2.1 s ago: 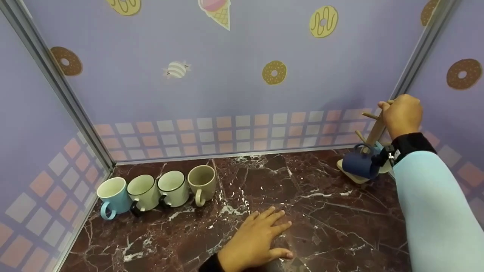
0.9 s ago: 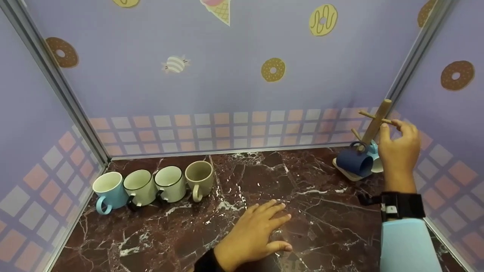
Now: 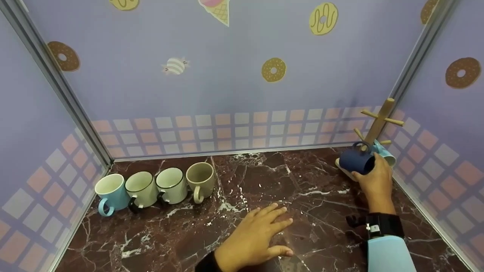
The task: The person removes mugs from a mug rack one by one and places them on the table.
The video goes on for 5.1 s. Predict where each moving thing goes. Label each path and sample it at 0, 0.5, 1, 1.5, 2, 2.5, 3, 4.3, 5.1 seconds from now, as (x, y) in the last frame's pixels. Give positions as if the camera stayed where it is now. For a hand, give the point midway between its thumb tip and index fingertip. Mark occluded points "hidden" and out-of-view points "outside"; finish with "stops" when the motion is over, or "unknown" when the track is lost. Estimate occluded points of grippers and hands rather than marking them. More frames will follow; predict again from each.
dark blue mug: (356, 161) (356, 161) (359, 161) (339, 162) (286, 169) (259, 176) (254, 183) (250, 192) (243, 171)
right hand: (361, 160) (360, 160) (360, 158) (339, 157) (289, 162) (259, 170) (252, 174) (274, 183) (256, 176)

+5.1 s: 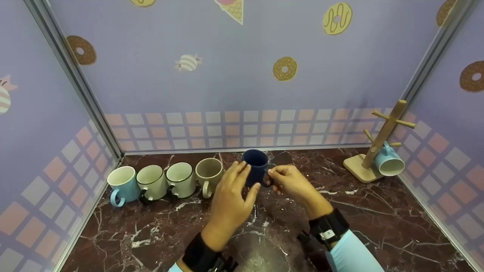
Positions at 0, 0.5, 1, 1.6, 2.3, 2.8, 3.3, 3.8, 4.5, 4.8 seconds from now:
dark blue mug: (254, 167) (244, 173) (237, 178) stops
light blue mug: (389, 162) (389, 162) (389, 162) (389, 162) (389, 162) (389, 162) (389, 162) (389, 162) (382, 165) (367, 161)
left hand: (251, 171) (234, 169) (220, 163) (231, 169) (263, 183) (296, 203) (304, 220) (306, 232) (306, 234) unknown
right hand: (265, 173) (249, 182) (239, 187) (236, 187) (289, 155) (342, 120) (389, 99) (393, 99) (394, 102) (392, 106)

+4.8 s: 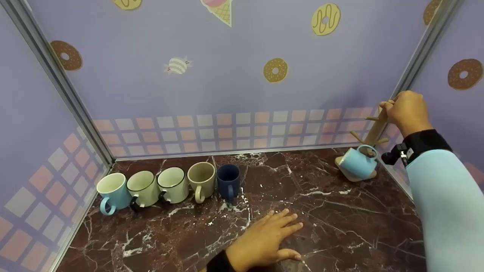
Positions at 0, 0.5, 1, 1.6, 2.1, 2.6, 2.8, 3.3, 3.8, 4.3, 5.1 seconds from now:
light blue mug: (358, 162) (361, 163) (352, 156) (359, 163) (357, 161) (354, 159) (353, 157) (354, 158) (354, 156) (351, 155) (317, 145)
right hand: (382, 105) (381, 104) (381, 103) (389, 99) (379, 127) (367, 152) (362, 157) (359, 161) (358, 158) (357, 157) (321, 150)

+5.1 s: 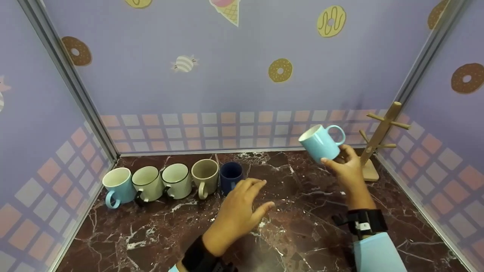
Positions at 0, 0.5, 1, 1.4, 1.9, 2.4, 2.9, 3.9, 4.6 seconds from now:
light blue mug: (320, 144) (274, 147) (244, 163) (235, 171) (233, 172) (244, 180) (251, 175) (256, 175) (255, 177)
left hand: (267, 188) (236, 166) (234, 169) (232, 169) (231, 169) (240, 179) (241, 175) (255, 206) (257, 207)
right hand: (324, 150) (278, 153) (249, 170) (241, 179) (254, 169) (259, 185) (267, 178) (258, 180) (256, 185)

